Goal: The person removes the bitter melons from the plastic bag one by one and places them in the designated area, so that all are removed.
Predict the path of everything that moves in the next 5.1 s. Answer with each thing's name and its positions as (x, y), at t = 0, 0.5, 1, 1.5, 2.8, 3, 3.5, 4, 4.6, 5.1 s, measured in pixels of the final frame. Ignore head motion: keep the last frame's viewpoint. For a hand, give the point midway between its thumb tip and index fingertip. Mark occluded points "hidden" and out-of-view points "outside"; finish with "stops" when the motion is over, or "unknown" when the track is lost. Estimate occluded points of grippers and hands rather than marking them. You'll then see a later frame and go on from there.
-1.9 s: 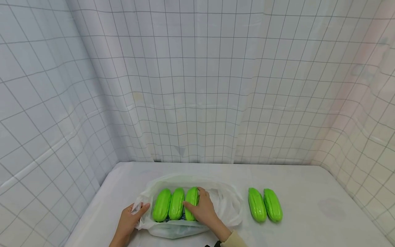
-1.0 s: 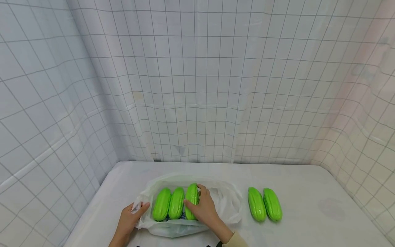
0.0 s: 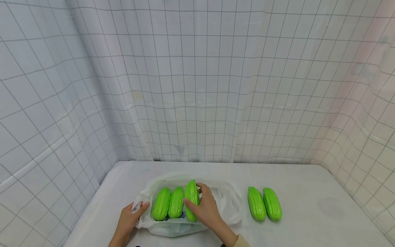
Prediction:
green bitter melon: (192, 200) (194, 200) (198, 198) (206, 195) (223, 192) (226, 191) (236, 189) (247, 186) (261, 185) (271, 187)
right hand: (184, 191) (186, 191) (191, 189) (199, 186) (216, 184) (219, 183) (229, 181) (239, 180) (254, 179) (264, 181)

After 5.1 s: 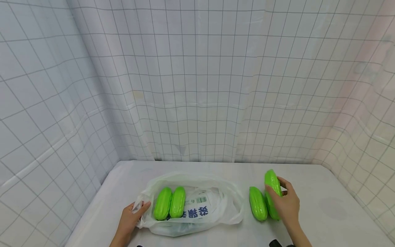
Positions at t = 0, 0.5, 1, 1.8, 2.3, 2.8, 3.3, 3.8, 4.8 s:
green bitter melon: (273, 187) (280, 189) (286, 191) (288, 195) (288, 198) (288, 200) stops
right hand: (266, 181) (273, 183) (278, 186) (281, 191) (281, 192) stops

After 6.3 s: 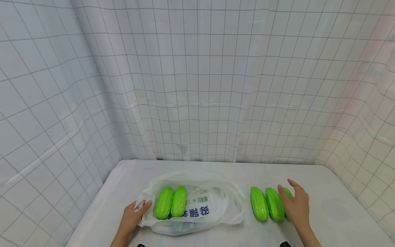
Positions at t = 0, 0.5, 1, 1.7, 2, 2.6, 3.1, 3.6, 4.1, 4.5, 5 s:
right hand: (277, 183) (266, 182) (252, 186) (230, 187) (222, 188) (203, 190) (189, 193) (178, 195) (173, 195) stops

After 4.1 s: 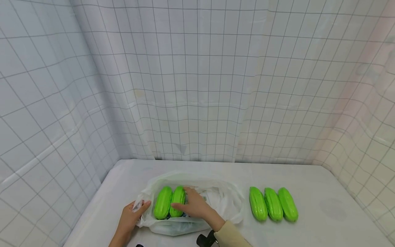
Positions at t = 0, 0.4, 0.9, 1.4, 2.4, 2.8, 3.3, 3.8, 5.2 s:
green bitter melon: (178, 201) (178, 201) (177, 201) (177, 201) (180, 202) (181, 200) (181, 199) (184, 199) (196, 191)
right hand: (172, 195) (171, 195) (172, 193) (171, 193) (175, 193) (175, 192) (177, 190) (179, 190) (191, 183)

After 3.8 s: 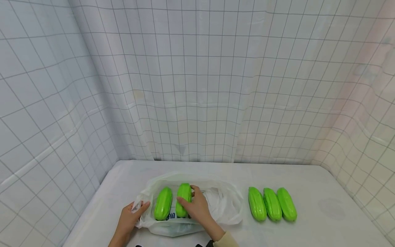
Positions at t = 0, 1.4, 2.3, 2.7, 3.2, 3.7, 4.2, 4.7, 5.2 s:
green bitter melon: (183, 200) (195, 192) (212, 186) (221, 187) (234, 193) (243, 199) (255, 207) (265, 219) (268, 226)
right hand: (178, 191) (190, 184) (208, 180) (217, 180) (229, 186) (238, 190) (249, 197) (257, 209) (261, 217)

